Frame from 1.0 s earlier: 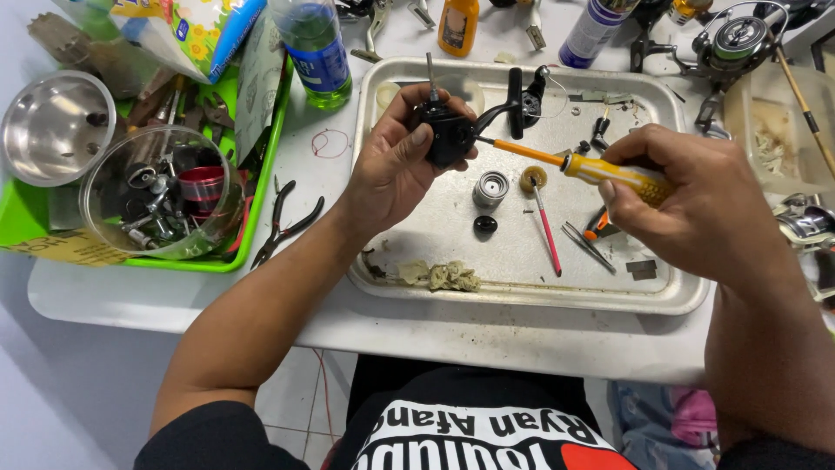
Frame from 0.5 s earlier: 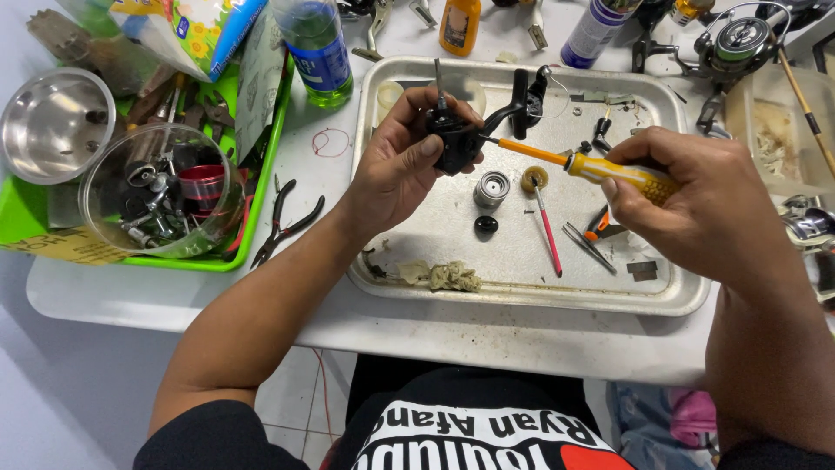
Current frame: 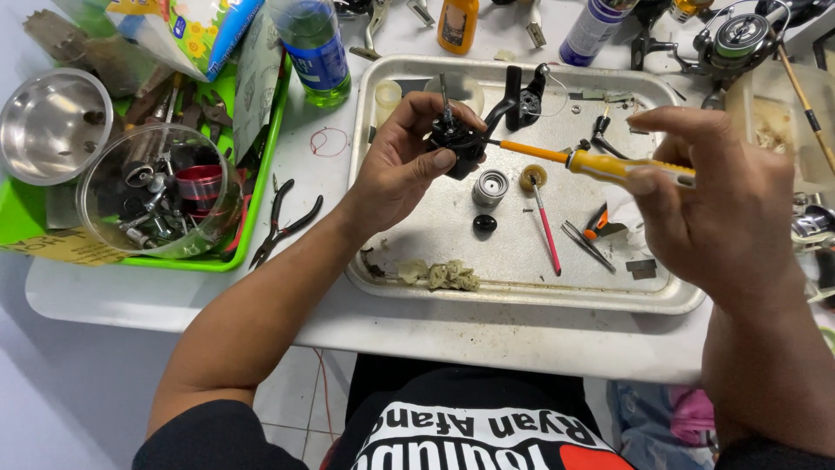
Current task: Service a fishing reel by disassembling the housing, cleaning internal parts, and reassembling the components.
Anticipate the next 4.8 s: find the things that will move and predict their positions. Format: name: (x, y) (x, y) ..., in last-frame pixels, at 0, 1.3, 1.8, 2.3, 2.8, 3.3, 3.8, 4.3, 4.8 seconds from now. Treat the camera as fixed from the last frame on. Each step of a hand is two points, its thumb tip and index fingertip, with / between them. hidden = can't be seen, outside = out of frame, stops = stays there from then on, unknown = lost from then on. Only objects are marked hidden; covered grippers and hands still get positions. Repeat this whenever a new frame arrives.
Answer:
black fishing reel body: (458, 142) (465, 157) (473, 176) (488, 189) (489, 193) (488, 189) (489, 190) (491, 197) (501, 189)
yellow and white screwdriver: (600, 163) (624, 155) (699, 165) (576, 208) (586, 206) (587, 200) (587, 204) (590, 203) (590, 183)
black reel side cover with mounting foot: (498, 111) (505, 125) (515, 158) (523, 195) (528, 196) (528, 195) (529, 195) (531, 199) (536, 177)
left hand: (450, 154)/(452, 114) (456, 171)/(450, 131) (459, 176)/(462, 144) (469, 184)/(484, 155) (466, 183)/(489, 154) (465, 172)/(487, 153) (468, 178)/(488, 153) (466, 185)/(492, 158) (496, 215)/(491, 158)
right hand: (639, 168)/(646, 121) (646, 170)/(701, 110) (735, 166)/(738, 127) (531, 199)/(530, 179) (532, 206)/(536, 180) (535, 211)/(532, 184) (536, 207)/(535, 181) (537, 213)/(535, 186) (541, 185)/(527, 159)

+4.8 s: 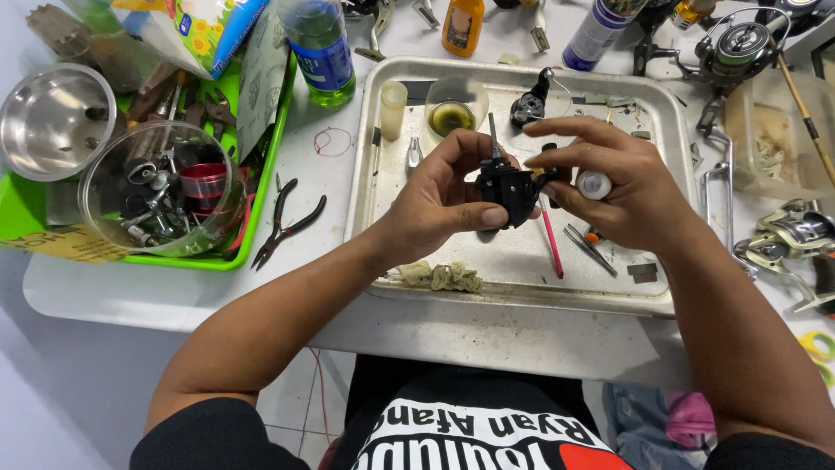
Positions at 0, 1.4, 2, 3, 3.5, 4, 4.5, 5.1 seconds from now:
black fishing reel body: (505, 191) (498, 173) (494, 173) (493, 170) (493, 173) (497, 183) (496, 184) (491, 175)
yellow and white screwdriver: (594, 187) (664, 151) (654, 149) (656, 150) (673, 153) (693, 157) (688, 158) (673, 160)
black reel side cover with mounting foot: (540, 180) (515, 147) (511, 147) (509, 142) (518, 140) (541, 146) (537, 145) (535, 140)
left hand: (500, 217)/(496, 161) (512, 209)/(487, 151) (509, 205)/(484, 151) (507, 201)/(486, 148) (503, 204)/(479, 147) (497, 218)/(482, 152) (497, 218)/(481, 153) (494, 206)/(476, 148)
right hand: (545, 187)/(531, 162) (742, 119)/(750, 93) (717, 122)/(708, 102) (702, 157)/(740, 94) (735, 160)/(748, 110) (763, 168)/(776, 122) (750, 167)/(765, 125) (765, 130)/(722, 122)

